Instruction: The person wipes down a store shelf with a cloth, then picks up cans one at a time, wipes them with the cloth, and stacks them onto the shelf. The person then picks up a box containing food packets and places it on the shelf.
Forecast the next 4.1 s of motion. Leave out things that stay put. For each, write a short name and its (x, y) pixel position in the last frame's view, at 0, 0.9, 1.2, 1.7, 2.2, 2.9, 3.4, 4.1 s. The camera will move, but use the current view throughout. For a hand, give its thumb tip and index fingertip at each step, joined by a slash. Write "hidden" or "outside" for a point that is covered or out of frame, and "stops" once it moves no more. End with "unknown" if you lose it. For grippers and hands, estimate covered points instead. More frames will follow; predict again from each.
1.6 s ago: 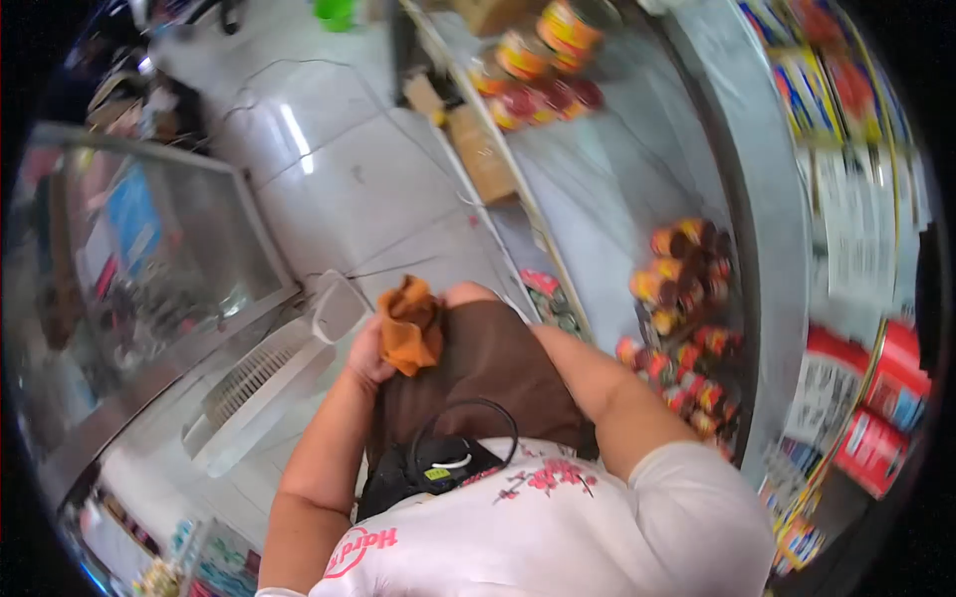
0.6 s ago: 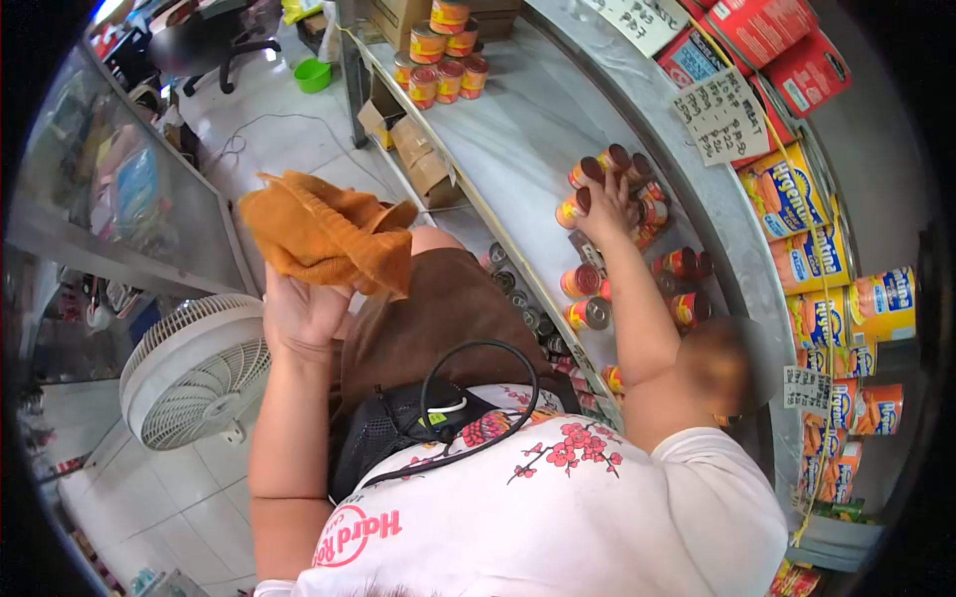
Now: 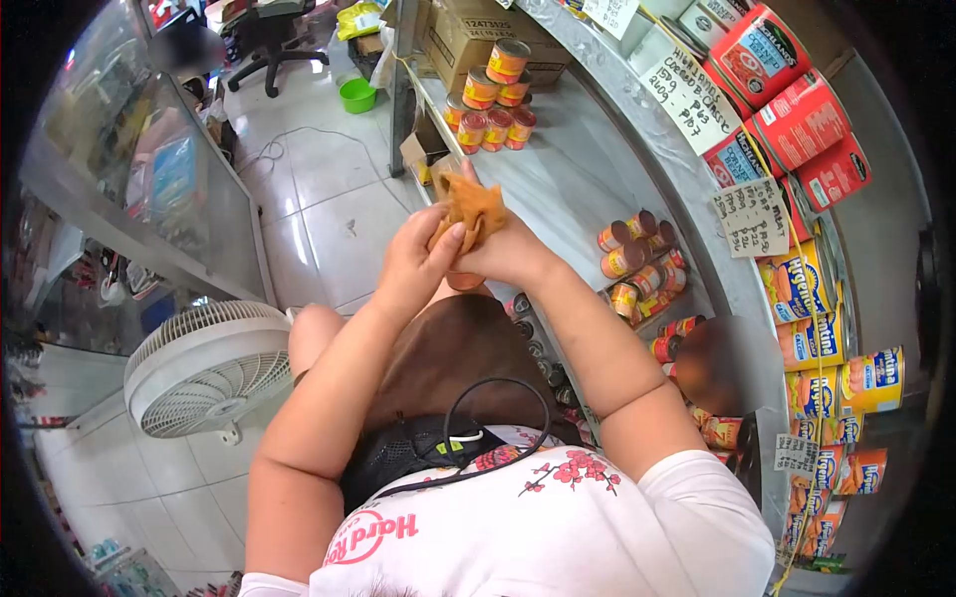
orange cloth: (469, 209) (367, 270) (362, 267) (371, 277) (449, 227) (379, 231) (382, 264) (382, 288)
small orange meat loaf can: (564, 198) (494, 101) stops
small orange meat loaf can: (623, 261) (623, 261) (623, 261) (620, 256) (565, 247) (443, 231) (515, 147) (520, 106)
left hand: (459, 232)/(451, 215) (336, 254)/(354, 248) (328, 250)/(347, 240) (341, 255)/(371, 250) (422, 221)/(430, 215) (366, 216)/(385, 209) (348, 242)/(361, 226) (345, 266)/(363, 260)
right hand: (445, 257)/(458, 175) (480, 103)/(506, 87) (499, 127)/(534, 104) (615, 261)/(638, 244) (432, 251)/(454, 176) (442, 220)/(476, 170) (505, 142)/(526, 129) (527, 80)/(555, 81)

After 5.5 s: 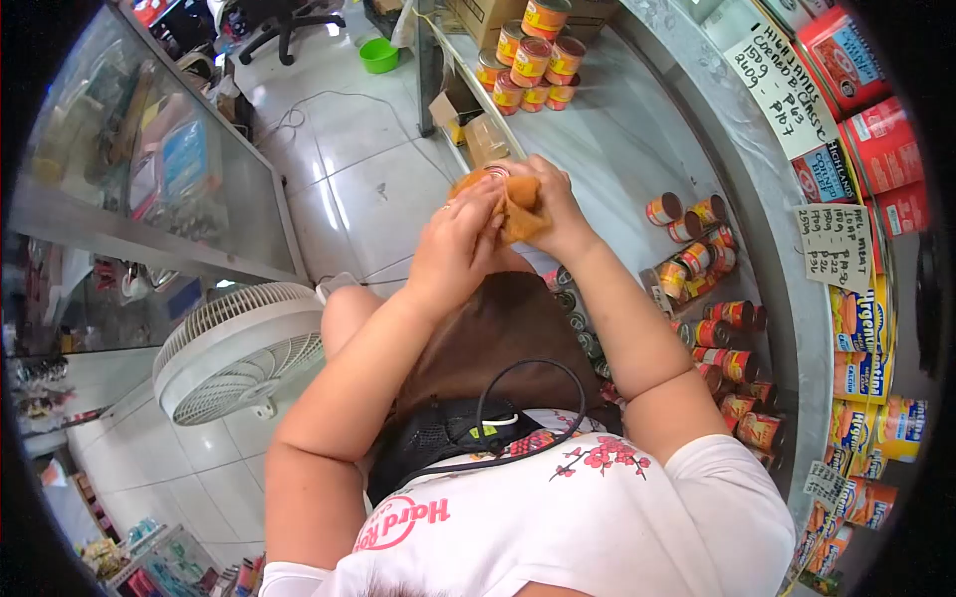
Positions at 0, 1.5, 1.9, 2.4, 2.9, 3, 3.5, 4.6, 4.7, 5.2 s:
orange cloth: (511, 206) (403, 246) (408, 249) (398, 245) (441, 199) (500, 201) (487, 224) (414, 249) (411, 247) (402, 255)
small orange meat loaf can: (497, 178) (585, 93) stops
small orange meat loaf can: (708, 210) (708, 210) (708, 210) (705, 207) (534, 231) (532, 228) (522, 215) (595, 70) stops
left hand: (494, 221)/(498, 191) (381, 239)/(388, 225) (380, 239)/(387, 225) (365, 231)/(379, 219) (422, 196)/(437, 175) (482, 210)/(491, 189) (468, 229)/(475, 216) (393, 248)/(398, 236) (388, 244)/(395, 231) (373, 239)/(387, 228)
right hand: (495, 216)/(502, 168) (576, 83)/(600, 77) (586, 86)/(614, 75) (704, 210)/(722, 199) (531, 232)/(547, 163) (499, 252)/(515, 165) (515, 236)/(545, 150) (593, 61)/(626, 53) (587, 85)/(615, 67) (716, 235)/(730, 217)

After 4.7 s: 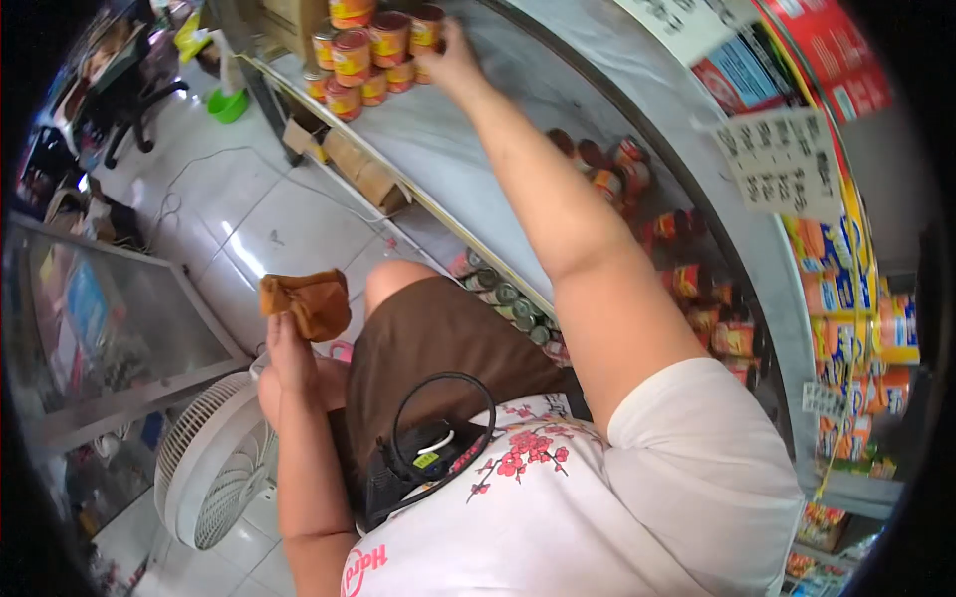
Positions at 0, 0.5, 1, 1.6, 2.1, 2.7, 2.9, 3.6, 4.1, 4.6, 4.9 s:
orange cloth: (306, 301) (302, 314) (304, 311) (297, 289) (371, 271) (302, 281) (306, 281) (300, 293) (295, 308) stops
small orange meat loaf can: (589, 155) (589, 155) (584, 160) (468, 168) (358, 232) (378, 236) (391, 219) (381, 115) (363, 115) stops
small orange meat loaf can: (559, 143) (559, 143) (559, 143) (559, 143) (559, 143) (559, 143) (559, 143) (559, 143) (559, 143) (571, 153) (576, 157)
left hand: (283, 311)/(285, 293) (267, 313)/(276, 294) (268, 313)/(281, 293) (283, 293)/(296, 262) (349, 297)/(341, 268) (285, 293)/(283, 264) (282, 284)/(292, 254) (274, 311)/(270, 284) (284, 318)/(282, 298) (275, 318)/(282, 296) (266, 321)/(276, 297)
right hand: (413, 57)/(440, 23) (618, 157)/(628, 132) (584, 172)/(592, 141) (454, 192)/(464, 150) (368, 259)/(362, 217) (382, 239)/(367, 203) (412, 192)/(374, 188) (369, 130)/(388, 93) (354, 127)/(364, 97) (517, 128)/(531, 102) (564, 158)/(581, 131)

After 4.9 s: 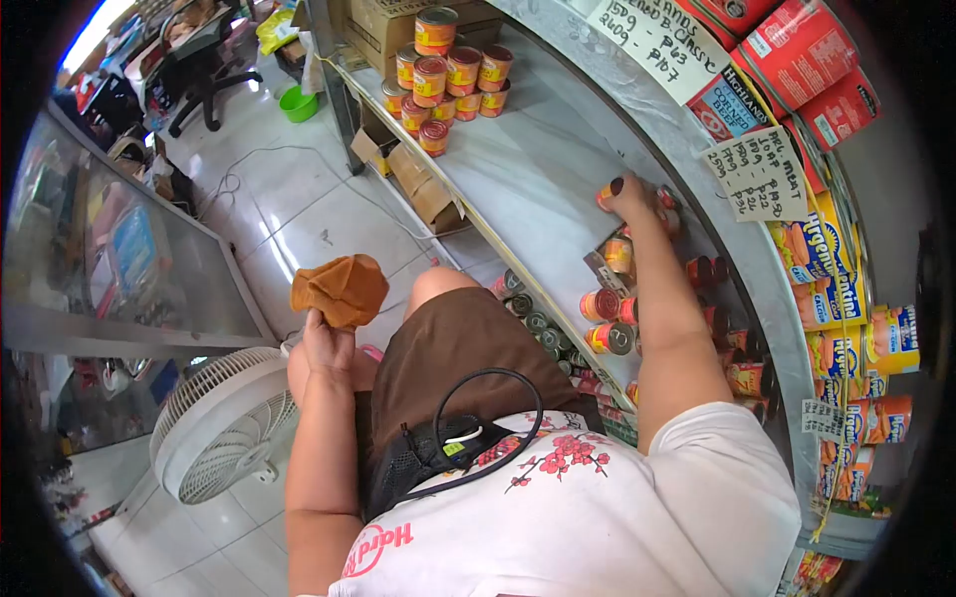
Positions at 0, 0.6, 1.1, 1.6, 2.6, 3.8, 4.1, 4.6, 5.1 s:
orange cloth: (341, 288) (327, 241) (320, 249) (358, 260) (342, 291) (306, 298) (315, 302) (360, 276) (336, 276)
small orange meat loaf can: (612, 194) (333, 258) hidden hidden (476, 131) (460, 130) stops
small orange meat loaf can: hidden hidden hidden hidden hidden (662, 209) (667, 213) (389, 282) (377, 256)
left hand: (314, 295)/(327, 278) (337, 249)/(343, 224) (351, 282)/(339, 246) (351, 298)/(344, 254) (329, 294)/(326, 278) (271, 309)/(288, 279) (278, 311)/(297, 279) (350, 262)/(379, 242) (325, 259)/(342, 252)
right hand: (603, 199)/(622, 176) (364, 272)/(363, 197) (357, 273)/(342, 209) (351, 270)/(346, 223) (463, 133)/(475, 113) (657, 210)/(675, 196) (658, 205)/(677, 196) (387, 257)/(385, 229) (380, 280)/(378, 230)

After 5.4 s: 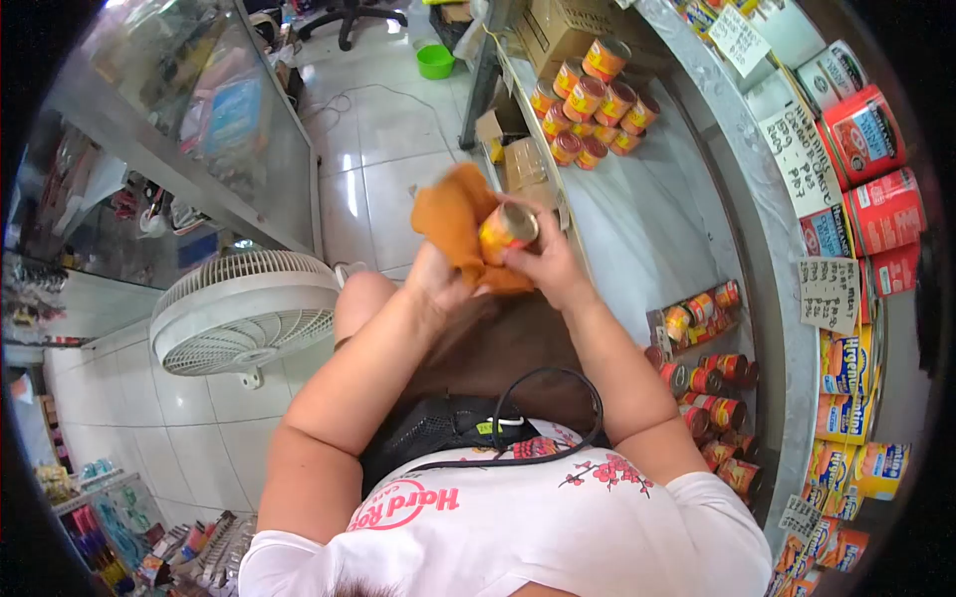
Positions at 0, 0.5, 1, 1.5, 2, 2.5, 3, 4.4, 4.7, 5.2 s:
orange cloth: (457, 221) (436, 207) (451, 226) (439, 208) (438, 229) (422, 242) (438, 242) (479, 225) (453, 213) (486, 251)
small orange meat loaf can: (506, 233) (490, 232) (496, 221) (509, 201) (564, 189) (619, 163) stops
small orange meat loaf can: (726, 294) (726, 294) (726, 294) (726, 294) (726, 294) (726, 294) (726, 294) (511, 243) (507, 237) (532, 268)
left hand: (468, 210)/(497, 207) (436, 203)/(452, 192) (454, 214)/(478, 202) (444, 201)/(457, 185) (429, 215)/(450, 204) (413, 225)/(432, 225) (432, 220)/(455, 225) (484, 208)/(501, 206) (457, 194)/(470, 189) (484, 213)/(500, 211)
right hand: (505, 253)/(512, 201) (479, 242)/(489, 202) (506, 217)/(493, 199) (526, 206)/(516, 185) (559, 199)/(578, 172) (607, 165)/(629, 152) (626, 165)/(657, 147) (510, 218)/(520, 203) (495, 251)/(501, 208) (529, 237)/(513, 213)

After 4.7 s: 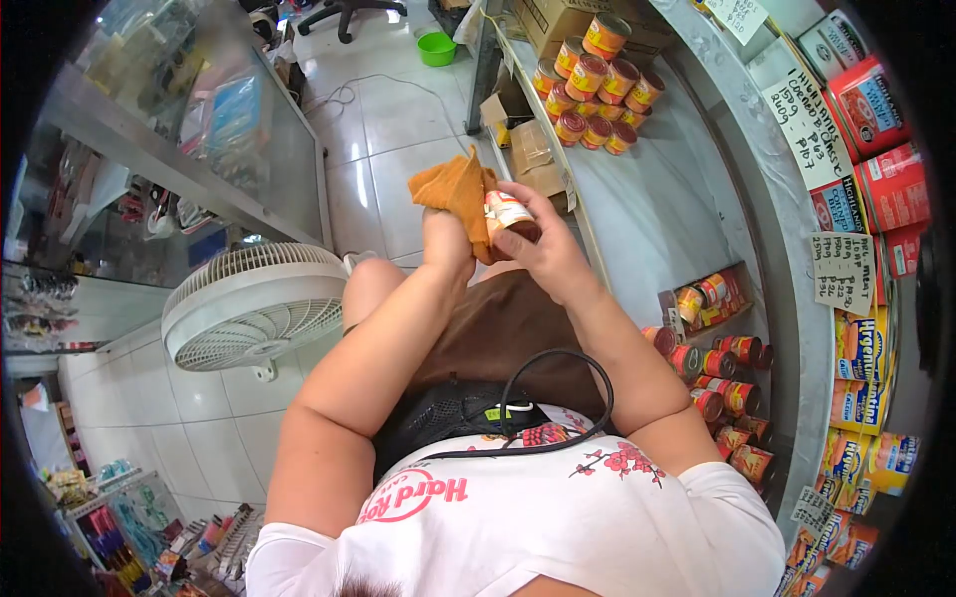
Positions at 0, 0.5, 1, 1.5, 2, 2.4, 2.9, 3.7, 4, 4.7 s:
orange cloth: (454, 196) (488, 232) (461, 227) (448, 219) (493, 182) (507, 215) (487, 236) (472, 256) (435, 248) (423, 250)
small orange meat loaf can: (511, 218) (537, 249) (503, 239) (495, 214) (514, 218) (527, 222) (534, 194) (507, 214) (599, 126) (591, 114)
left hand: (457, 176)/(471, 171) (484, 194)/(501, 192) (471, 195)/(495, 198) (450, 194)/(468, 189) (494, 236)/(508, 195) (481, 240)/(506, 203) (482, 216)/(486, 185) (480, 212)/(504, 213) (426, 214)/(447, 216) (409, 224)/(420, 223)
right hand: (496, 232)/(501, 189) (530, 217)/(515, 193) (503, 259)/(499, 195) (490, 242)/(500, 182) (508, 223)/(520, 188) (510, 232)/(527, 193) (539, 182)/(538, 172) (519, 235)/(521, 177) (582, 128)/(611, 119) (576, 121)/(605, 102)

